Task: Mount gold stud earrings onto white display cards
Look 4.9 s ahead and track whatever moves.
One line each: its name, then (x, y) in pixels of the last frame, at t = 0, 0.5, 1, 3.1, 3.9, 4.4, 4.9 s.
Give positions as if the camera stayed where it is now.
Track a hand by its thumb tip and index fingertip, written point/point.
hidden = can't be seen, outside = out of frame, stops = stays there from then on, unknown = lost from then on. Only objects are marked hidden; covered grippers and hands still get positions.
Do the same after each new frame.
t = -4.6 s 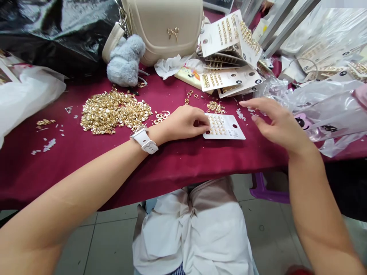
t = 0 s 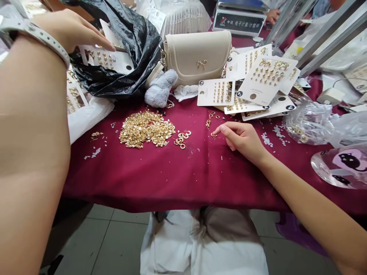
pair of white earring cards: hidden hidden (202, 64) (187, 95) stops
white earring card with price sticker: hidden hidden hidden hidden (240, 145) (224, 124) (206, 105)
right hand: (220, 127)/(215, 137) (220, 127)/(215, 136) (231, 115)/(226, 124) (227, 117)/(223, 126) (253, 101)/(244, 111) (242, 112)/(240, 120) (225, 121)/(214, 121)

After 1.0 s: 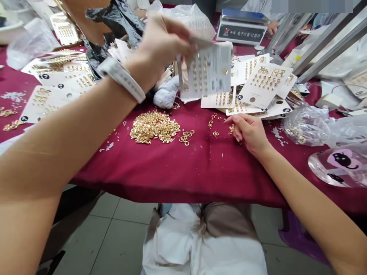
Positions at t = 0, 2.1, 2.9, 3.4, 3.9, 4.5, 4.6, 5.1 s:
pair of white earring cards: (205, 70) (193, 96) stops
white earring card with price sticker: hidden hidden (239, 143) (224, 122) (208, 105) (207, 107) (210, 113) (209, 115)
right hand: (230, 115)/(226, 123) (227, 117)/(224, 126) (251, 103)/(243, 112) (240, 112)/(239, 120) (225, 119)/(215, 120) (217, 135)/(214, 133) (217, 134)/(214, 133) (240, 109)/(235, 114)

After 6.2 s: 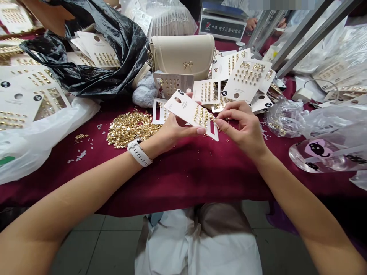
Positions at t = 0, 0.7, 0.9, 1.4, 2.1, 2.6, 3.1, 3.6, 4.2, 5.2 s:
white earring card with price sticker: (193, 115) (197, 118) (198, 120) (199, 122) (201, 124) (197, 116) (194, 108) (194, 115) (200, 119) (198, 117)
left hand: (213, 130)/(201, 93) (210, 141)/(199, 102) (210, 143)/(199, 105) (211, 146)/(200, 110) (210, 150)/(202, 111) (210, 139)/(198, 97) (196, 110)/(202, 102) (201, 129)/(211, 105) (209, 136)/(210, 112) (208, 135)/(206, 111)
right hand: (215, 121)/(215, 122) (211, 126)/(210, 128) (210, 127)/(209, 129) (210, 130)/(204, 131) (208, 134)/(205, 137) (218, 121)/(216, 123) (211, 129)/(207, 125) (209, 131)/(205, 132) (213, 131)/(210, 129) (205, 132)/(203, 132)

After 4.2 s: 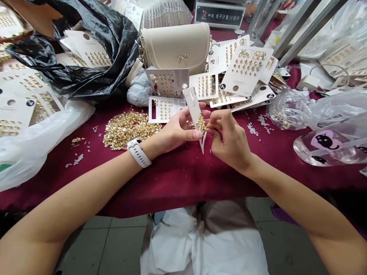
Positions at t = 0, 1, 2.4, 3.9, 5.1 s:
white earring card with price sticker: (196, 116) (194, 114) (180, 99) (191, 110) (187, 105)
left hand: (205, 134)/(207, 107) (204, 133)/(202, 107) (191, 112)/(189, 88) (210, 138)/(205, 88) (204, 125)/(187, 87)
right hand: (211, 128)/(207, 126) (203, 129)/(200, 129) (202, 129)/(207, 129) (213, 119)/(213, 125) (223, 122)/(207, 101)

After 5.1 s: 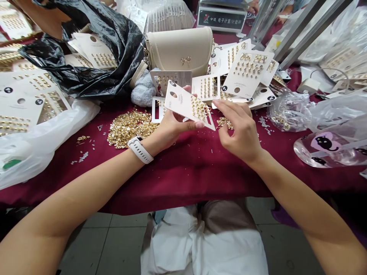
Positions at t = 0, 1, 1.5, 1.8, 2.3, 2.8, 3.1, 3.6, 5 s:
white earring card with price sticker: (190, 105) (219, 90) (214, 101) (215, 103) (211, 106) (224, 138) (218, 150) (212, 146) (214, 142)
left hand: (206, 125)/(190, 89) (209, 126)/(196, 92) (199, 118)/(196, 116) (197, 119)/(196, 120) (196, 120)/(194, 123) (205, 140)/(203, 142) (201, 148)/(194, 150) (198, 145)/(191, 147) (197, 140)/(193, 142)
right hand: (224, 123)/(209, 102) (208, 116)/(201, 113) (201, 122)/(198, 119) (199, 128)/(194, 119) (210, 137)/(199, 119) (245, 104)/(236, 103) (232, 115)/(224, 116) (230, 135)/(230, 137) (230, 125)/(226, 127)

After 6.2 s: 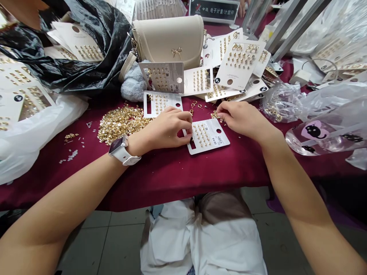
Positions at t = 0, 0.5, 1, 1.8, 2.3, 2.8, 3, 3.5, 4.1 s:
white earring card with price sticker: (206, 136) (210, 138) (209, 138) (210, 138) (210, 137) (207, 139) (206, 140) (203, 142) (203, 144)
right hand: (220, 114)/(216, 116) (208, 123)/(204, 128) (215, 117)/(211, 121) (212, 123)/(209, 125) (213, 124)/(211, 125) (199, 131)/(198, 134) (198, 133)/(196, 136) (197, 132)/(195, 136) (196, 136)/(196, 138)

